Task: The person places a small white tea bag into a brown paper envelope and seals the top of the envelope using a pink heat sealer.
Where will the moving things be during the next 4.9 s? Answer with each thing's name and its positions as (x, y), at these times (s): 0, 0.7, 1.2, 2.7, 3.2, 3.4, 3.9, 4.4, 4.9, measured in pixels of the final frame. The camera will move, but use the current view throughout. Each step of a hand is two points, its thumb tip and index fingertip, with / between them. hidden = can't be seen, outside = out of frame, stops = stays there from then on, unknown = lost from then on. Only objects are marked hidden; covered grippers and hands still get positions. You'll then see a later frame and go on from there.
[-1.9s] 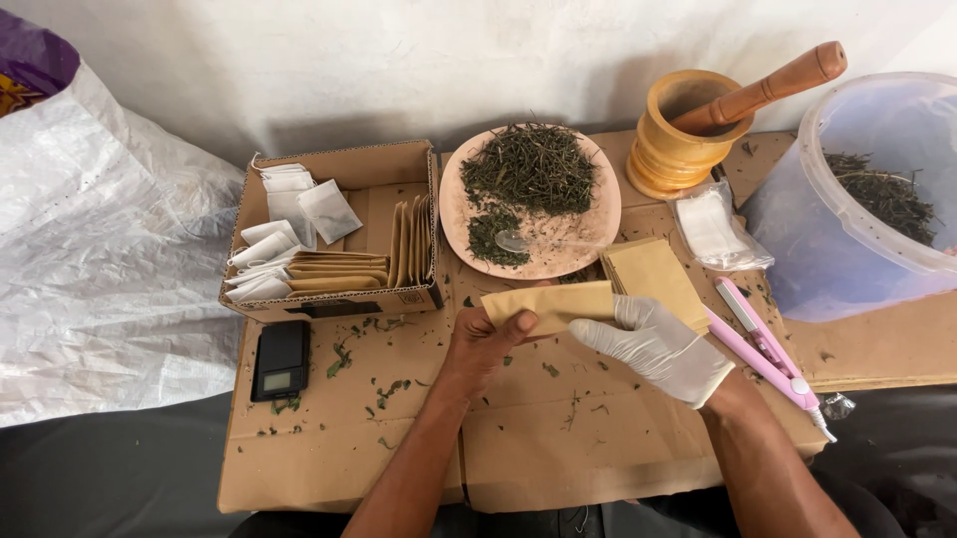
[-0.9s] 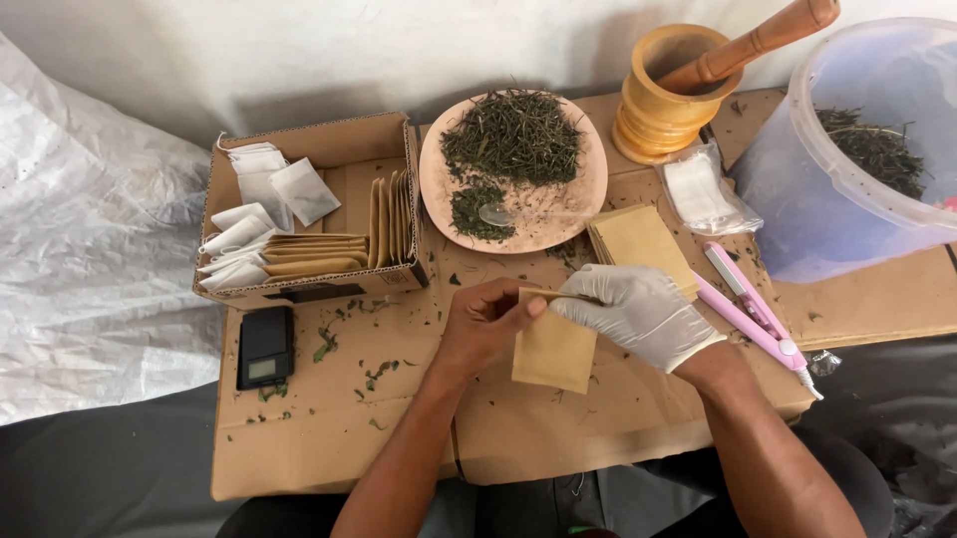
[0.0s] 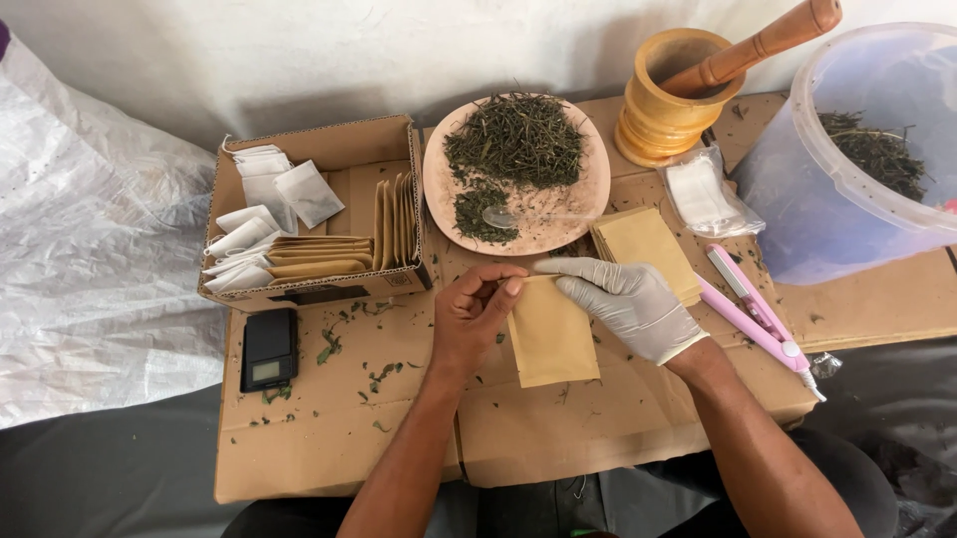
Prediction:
brown paper envelope: (552, 332) (541, 327) (559, 293) (541, 281) (539, 285) (536, 286) (535, 285) (525, 311) (530, 306)
pink heat sealer: (752, 315) (752, 315) (752, 315) (677, 281) (575, 263) (574, 261) (571, 261) (552, 285) (553, 289)
left hand: (520, 279)/(525, 269) (524, 282)/(527, 271) (548, 300)/(545, 273) (519, 293)/(527, 264) (525, 289)/(524, 266) (528, 290)/(527, 269) (527, 289)/(524, 262) (518, 295)/(516, 259) (522, 301)/(523, 267)
right hand: (552, 277)/(540, 259) (551, 285)/(547, 271) (594, 265)/(589, 248) (674, 321)/(663, 246) (565, 297)/(580, 245) (570, 294)/(579, 249) (575, 288)/(580, 256) (559, 307)/(556, 273) (565, 310)/(557, 272)

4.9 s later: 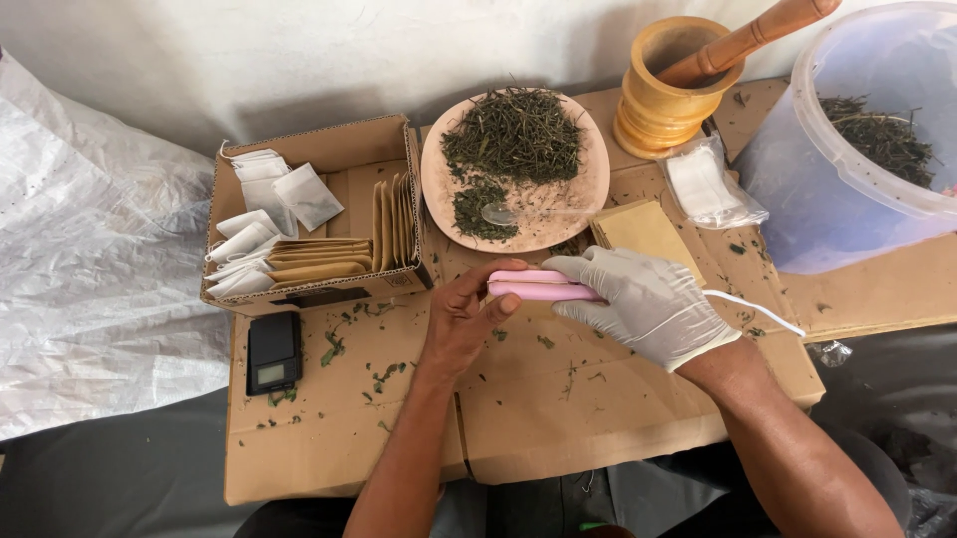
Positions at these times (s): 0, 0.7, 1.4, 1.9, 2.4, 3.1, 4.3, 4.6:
pink heat sealer: (553, 285) (553, 279) (553, 279) (549, 270) (559, 256) (559, 258) stops
left hand: (522, 298)/(522, 264) (526, 301)/(525, 263) (522, 297)/(523, 260) (514, 288)/(508, 250) (510, 282)/(516, 295) (525, 287)/(517, 309) (521, 290)/(522, 292) (513, 285)/(512, 307)
right hand: (566, 306)/(558, 268) (564, 289)/(552, 257) (566, 288)/(554, 255) (561, 290)/(554, 254) (566, 279)/(567, 243) (565, 281)/(565, 244) (561, 284)/(562, 243) (558, 289)/(559, 249)

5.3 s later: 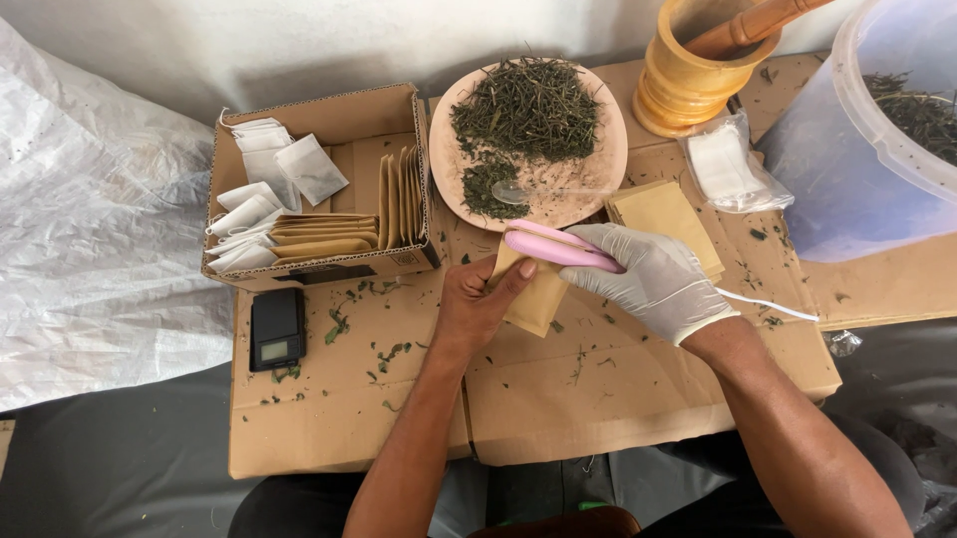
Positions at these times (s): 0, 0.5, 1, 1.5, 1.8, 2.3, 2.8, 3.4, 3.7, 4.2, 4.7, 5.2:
left hand: (527, 268)/(520, 295) (532, 271)/(521, 295) (532, 272)/(531, 280) (550, 281)/(543, 276) (544, 286)/(538, 279) (547, 282)/(543, 276) (538, 286)/(533, 282) (527, 269)/(530, 272) (527, 270)/(527, 277) (526, 271)/(522, 282) (527, 270)/(525, 278) (529, 271)/(527, 274)

